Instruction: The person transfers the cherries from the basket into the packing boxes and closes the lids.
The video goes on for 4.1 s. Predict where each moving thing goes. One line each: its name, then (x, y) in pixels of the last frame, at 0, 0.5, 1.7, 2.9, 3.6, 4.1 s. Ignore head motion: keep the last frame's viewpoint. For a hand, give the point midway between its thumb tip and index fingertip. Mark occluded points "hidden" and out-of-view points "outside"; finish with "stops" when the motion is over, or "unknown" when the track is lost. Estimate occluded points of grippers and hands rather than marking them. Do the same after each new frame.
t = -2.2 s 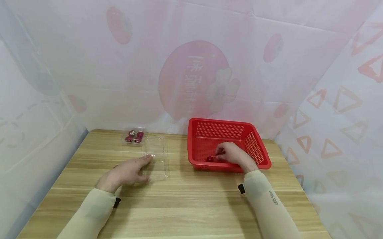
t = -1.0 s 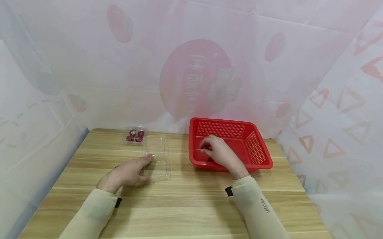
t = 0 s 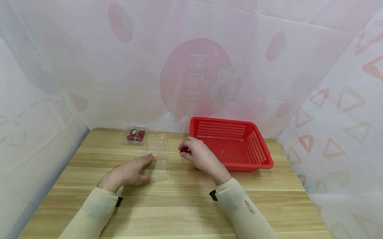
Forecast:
red cherry: (185, 150) (176, 156) (163, 170) stops
right hand: (174, 153) (166, 158) (155, 171) (168, 154) (191, 147) (200, 148)

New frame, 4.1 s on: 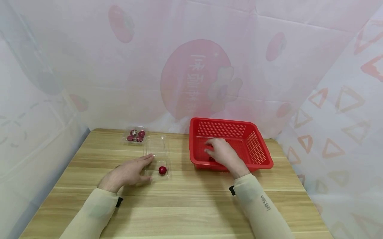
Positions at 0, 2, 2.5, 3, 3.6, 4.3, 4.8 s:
red cherry: (211, 159) (211, 146) (207, 144) (200, 144) (189, 147) (173, 154) (162, 161)
right hand: (200, 148) (202, 151) (197, 148) (190, 147) (181, 150) (165, 156) (154, 162)

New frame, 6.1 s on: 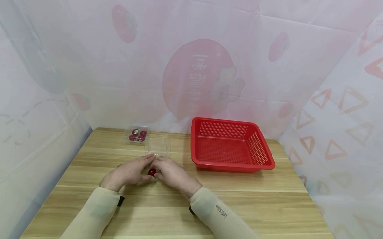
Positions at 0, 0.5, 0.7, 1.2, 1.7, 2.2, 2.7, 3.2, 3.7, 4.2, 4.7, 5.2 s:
right hand: (148, 170) (158, 157) (162, 155) (155, 175) (159, 172) (170, 155) (187, 146) (195, 150) (199, 155) (202, 159) (206, 162) (203, 157)

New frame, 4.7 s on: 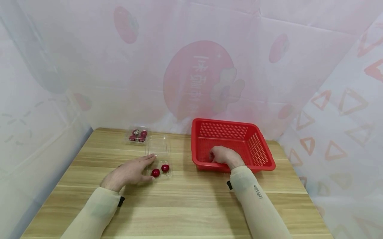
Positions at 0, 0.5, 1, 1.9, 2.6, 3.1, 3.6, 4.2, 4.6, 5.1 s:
red cherry: hidden (211, 153) (209, 147) (203, 140) (190, 144) (179, 148) (168, 154) (161, 159) (159, 161) (158, 163)
right hand: (206, 163) (203, 158) (200, 151) (191, 143) (179, 147) (169, 150) (158, 155) (152, 160) (150, 162) (154, 155)

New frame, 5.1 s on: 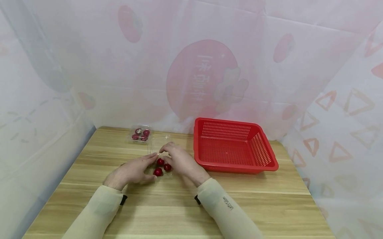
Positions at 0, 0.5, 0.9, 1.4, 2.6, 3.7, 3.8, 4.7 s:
red cherry: hidden hidden hidden hidden hidden (210, 150) (210, 149) (209, 141)
right hand: (156, 154) (169, 147) (181, 145) (193, 145) (198, 159) (201, 155) (201, 154) (199, 146)

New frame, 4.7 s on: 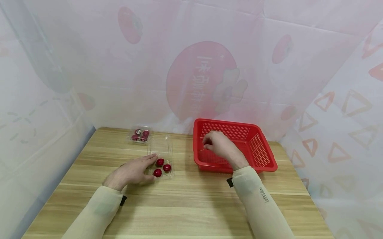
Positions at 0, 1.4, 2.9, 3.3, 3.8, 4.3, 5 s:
red cherry: (208, 142) (189, 145) (167, 160) (166, 162) (165, 165) (168, 170) (168, 170)
right hand: (199, 147) (179, 149) (158, 161) (158, 161) (160, 165) (165, 174) (168, 178)

